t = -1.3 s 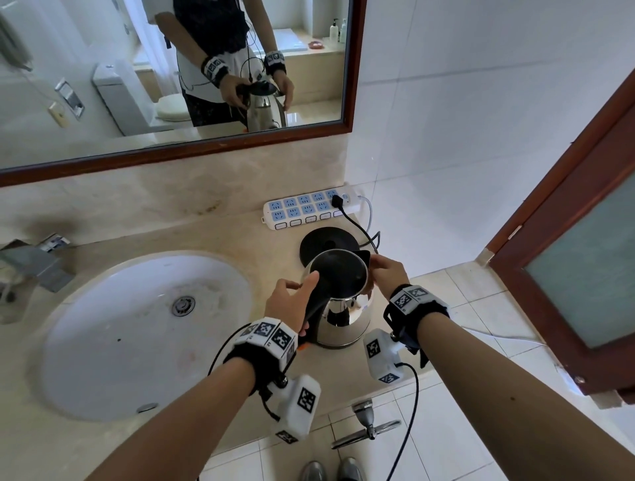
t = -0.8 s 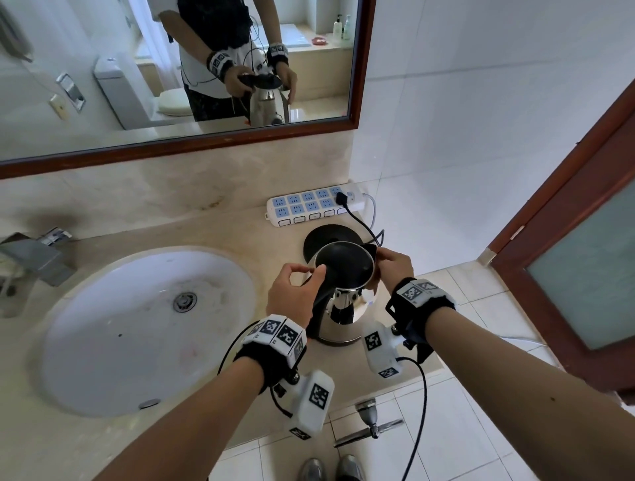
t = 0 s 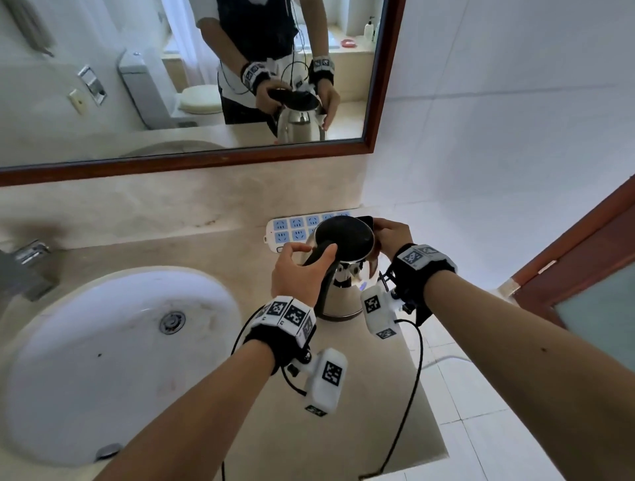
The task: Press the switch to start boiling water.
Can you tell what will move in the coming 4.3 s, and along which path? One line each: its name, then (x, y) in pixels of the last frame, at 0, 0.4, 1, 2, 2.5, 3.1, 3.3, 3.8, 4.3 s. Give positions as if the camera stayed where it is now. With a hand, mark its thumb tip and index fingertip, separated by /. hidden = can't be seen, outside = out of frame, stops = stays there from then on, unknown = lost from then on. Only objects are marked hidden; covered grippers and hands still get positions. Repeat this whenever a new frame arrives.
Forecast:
left hand: (339, 242)/(316, 250) (335, 235)/(314, 245) (340, 241)/(319, 253) (336, 241)/(314, 253) (316, 244)/(310, 261) (307, 256)/(306, 272) (303, 270)/(300, 277) (312, 283)/(301, 274) (311, 283)/(300, 272)
right hand: (378, 242)/(359, 224) (371, 232)/(351, 216) (376, 237)/(357, 220) (370, 230)/(356, 217) (372, 233)/(360, 224) (326, 341)/(311, 322) (318, 347)/(299, 315) (320, 345)/(304, 310) (324, 353)/(305, 316)

